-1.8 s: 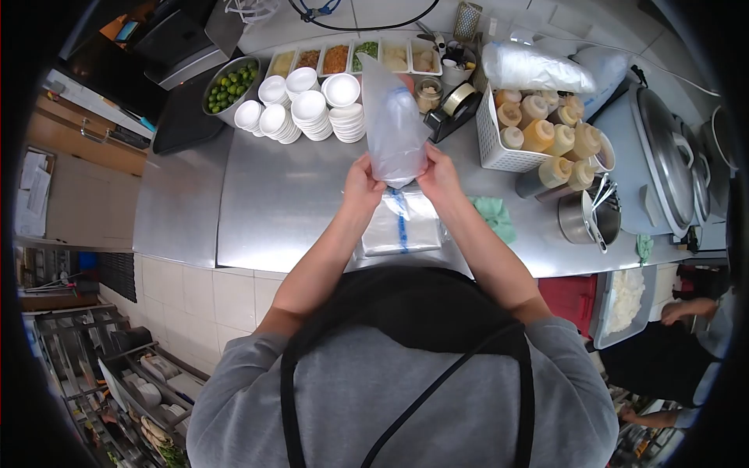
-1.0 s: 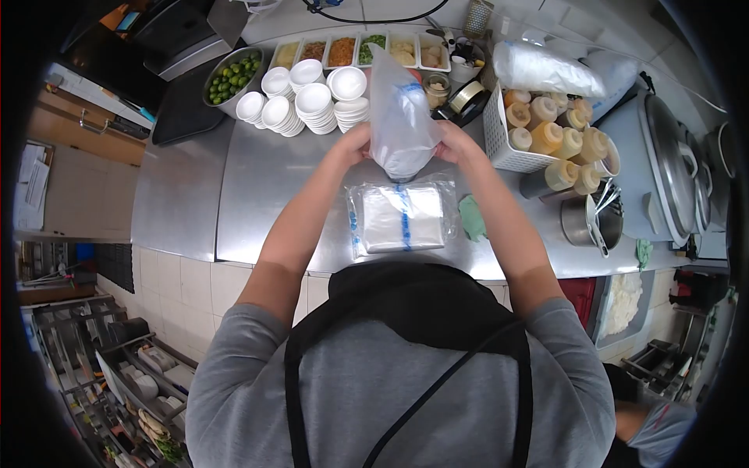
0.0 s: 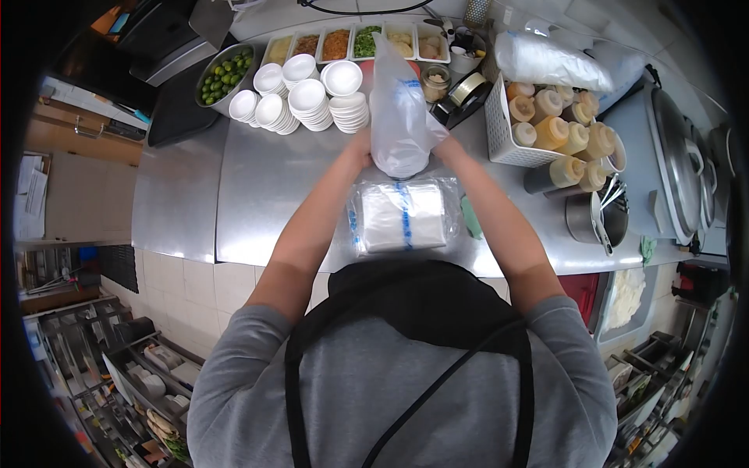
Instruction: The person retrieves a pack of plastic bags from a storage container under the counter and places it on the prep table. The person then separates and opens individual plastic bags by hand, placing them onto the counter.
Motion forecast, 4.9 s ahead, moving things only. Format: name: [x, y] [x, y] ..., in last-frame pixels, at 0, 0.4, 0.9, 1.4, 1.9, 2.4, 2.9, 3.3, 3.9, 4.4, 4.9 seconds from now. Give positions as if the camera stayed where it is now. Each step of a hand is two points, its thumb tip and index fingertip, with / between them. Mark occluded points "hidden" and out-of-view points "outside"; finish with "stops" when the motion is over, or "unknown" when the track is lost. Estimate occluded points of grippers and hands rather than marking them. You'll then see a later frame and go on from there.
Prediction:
clear plastic bag: hidden hidden [408, 246] [426, 311] [443, 388] [402, 130] [414, 137] [414, 137] [414, 137] hidden hidden
clear plastic bag: hidden hidden hidden hidden hidden [352, 70] [331, 221] [418, 273] [437, 315] [366, 257] [398, 123]
green cloth: [469, 216] [485, 221] [496, 217] stops
pack of plastic bags: [403, 215] [403, 215] [404, 224] [410, 238] stops
left hand: [392, 126]/[395, 131] [369, 179]/[369, 186] [387, 219]/[384, 197] [399, 234]/[396, 214] [399, 210]/[401, 174] [359, 97]/[366, 90] [329, 186]/[330, 179] [374, 206]/[369, 197] [392, 243]/[389, 236] [323, 171]/[365, 134] [370, 149]/[376, 146]
right hand: [416, 131]/[412, 136] [493, 224]/[497, 218] [426, 217]/[423, 209] [422, 201]/[428, 199] [435, 193]/[429, 161] [427, 118]/[416, 112] [449, 158]/[446, 148] [444, 205]/[444, 180] [448, 221]/[458, 213] [511, 150]/[486, 123] [420, 147]/[413, 144]

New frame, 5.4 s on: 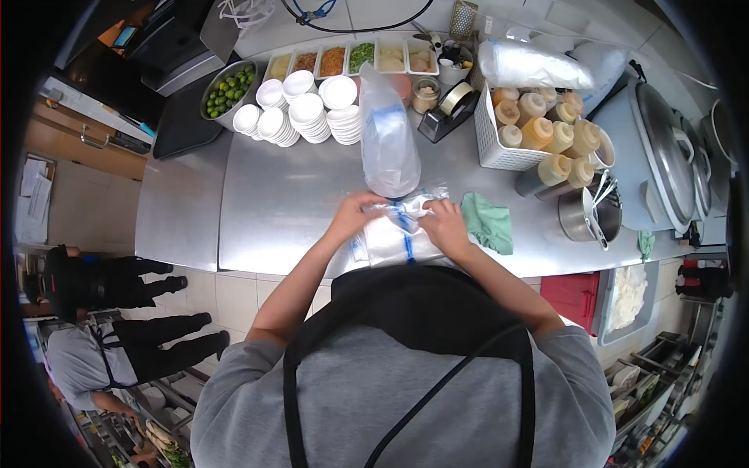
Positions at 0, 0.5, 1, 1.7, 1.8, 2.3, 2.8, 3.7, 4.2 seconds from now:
clear plastic bag: [398, 225] [400, 243] [398, 244] [419, 240] [432, 244] [492, 249] [380, 118] [401, 112] [400, 118]
pack of plastic bags: [403, 233] [404, 243] [404, 240] [403, 214] stops
left hand: [385, 213]/[385, 197] [395, 231]/[397, 223] [387, 212]/[389, 208] [404, 235]/[413, 223] [405, 227]/[414, 212] [402, 205]/[408, 161] [368, 117]/[371, 97] [375, 120]/[381, 117] [377, 152]/[380, 150]
right hand: [427, 226]/[424, 223] [417, 229]/[413, 225] [420, 242]/[415, 238] [429, 247]/[419, 238] [437, 251]/[427, 244] [491, 161]/[479, 127] [416, 76]/[408, 83] [423, 129]/[420, 133] [428, 158]/[429, 150]

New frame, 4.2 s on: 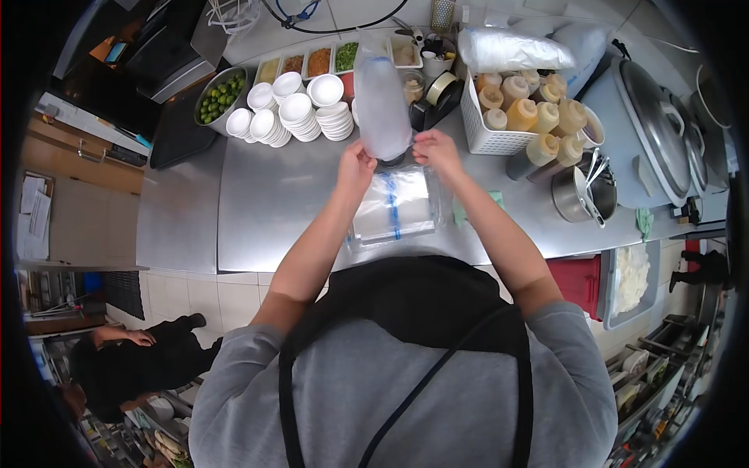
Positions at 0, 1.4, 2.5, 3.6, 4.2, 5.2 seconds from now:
clear plastic bag: hidden [395, 213] [383, 104] [427, 106] hidden hidden
clear plastic bag: hidden hidden hidden [395, 214] [333, 137] [383, 90]
left hand: [365, 144]/[368, 141] [386, 215]/[388, 203] [357, 122]/[362, 121] [375, 195]/[381, 190] [413, 144]/[403, 113] [327, 219]/[326, 218]
right hand: [416, 146]/[416, 138] [412, 184]/[413, 180] [415, 114]/[406, 112] [416, 197]/[425, 192] [465, 97]/[450, 78] [483, 199]/[483, 197]

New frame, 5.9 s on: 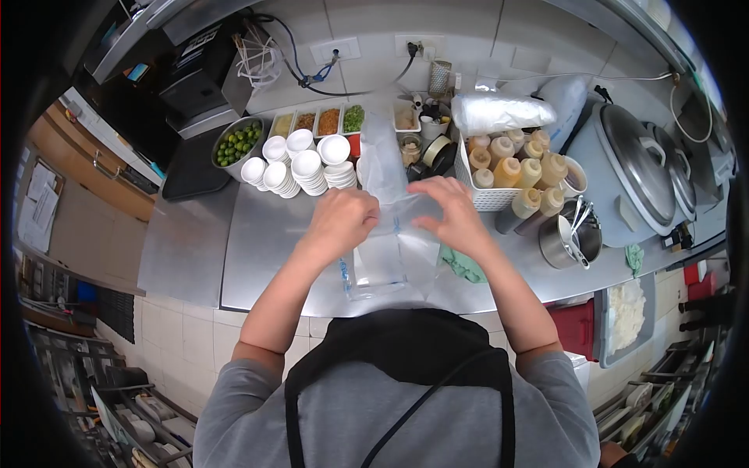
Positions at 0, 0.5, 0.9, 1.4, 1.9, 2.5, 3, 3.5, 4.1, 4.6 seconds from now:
clear plastic bag: [396, 246] [369, 237] [372, 148] [383, 159] [382, 163] [380, 160] [381, 162] [385, 167] [377, 171] [375, 172]
left hand: [371, 221]/[369, 216] [382, 190]/[385, 176] [345, 107]/[354, 104] [363, 179]/[366, 176] [363, 194]/[368, 192] [372, 167]/[375, 167] [373, 169]/[378, 173] [379, 177]/[382, 179] [363, 195]/[363, 194] [373, 258]/[368, 249]
right hand: [411, 216]/[416, 196] [388, 186]/[383, 166] [395, 114]/[389, 125] [410, 172]/[403, 169] [411, 182]/[402, 177] [402, 175]/[396, 175] [394, 171]/[388, 172] [400, 180]/[395, 178] [436, 210]/[439, 206] [416, 253]/[418, 250]

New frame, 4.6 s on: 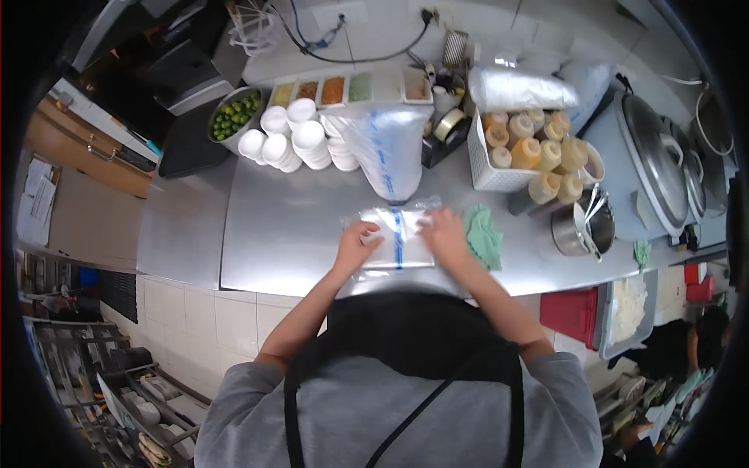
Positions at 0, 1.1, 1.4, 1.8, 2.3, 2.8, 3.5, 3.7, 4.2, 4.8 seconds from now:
clear plastic bag: hidden [377, 263] [370, 209] [386, 142] [388, 144] [388, 144] [388, 144] hidden hidden hidden
clear plastic bag: hidden hidden hidden hidden hidden [405, 274] [383, 248] [341, 149] [388, 139] [392, 144]
left hand: [379, 239]/[374, 228] [383, 246]/[401, 230] [356, 176]/[375, 165] [355, 136]/[361, 127] [365, 209]/[365, 205] [394, 256]/[391, 247] [366, 183]/[378, 168] [370, 124]/[371, 108] [358, 157]/[366, 157] [366, 214]/[371, 214]
right hand: [426, 235]/[428, 231] [426, 209]/[425, 202] [435, 165]/[424, 143] [416, 136]/[407, 132] [425, 226]/[426, 224] [412, 251]/[410, 245] [447, 164]/[434, 148] [432, 92]/[414, 87] [421, 159]/[414, 158] [426, 230]/[426, 223]

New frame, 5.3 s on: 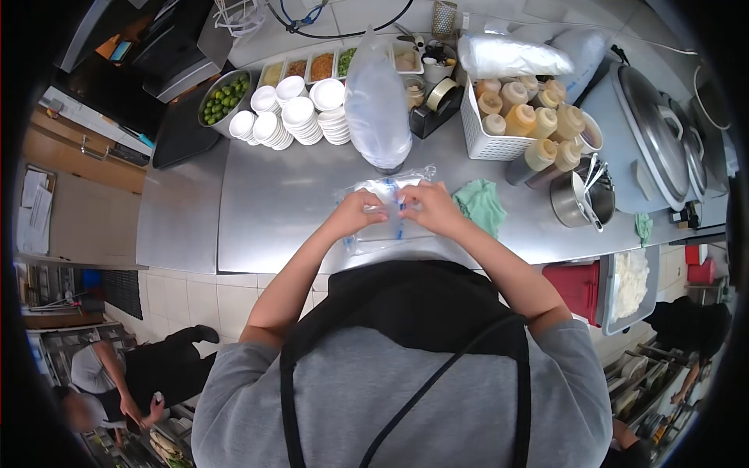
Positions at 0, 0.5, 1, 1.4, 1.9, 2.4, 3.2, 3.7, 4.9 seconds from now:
clear plastic bag: [391, 218] [383, 205] [309, 127] [378, 112] [376, 108] [376, 108] hidden hidden hidden
clear plastic bag: hidden hidden hidden [315, 127] [362, 234] [389, 203] [334, 121] [379, 112] [369, 106]
left hand: [386, 220]/[381, 213] [348, 192]/[380, 174] [291, 94]/[317, 71] [353, 124]/[348, 118] [356, 220]/[352, 216] [365, 179]/[359, 172] [323, 62]/[338, 51] [349, 135]/[354, 133] [353, 199]/[383, 186]
right hand: [403, 215]/[409, 208] [406, 167]/[406, 159] [423, 62]/[401, 60] [404, 122]/[396, 124] [425, 148]/[425, 144] [411, 163]/[416, 150] [406, 52]/[392, 53] [417, 133]/[412, 131] [410, 171]/[412, 170]

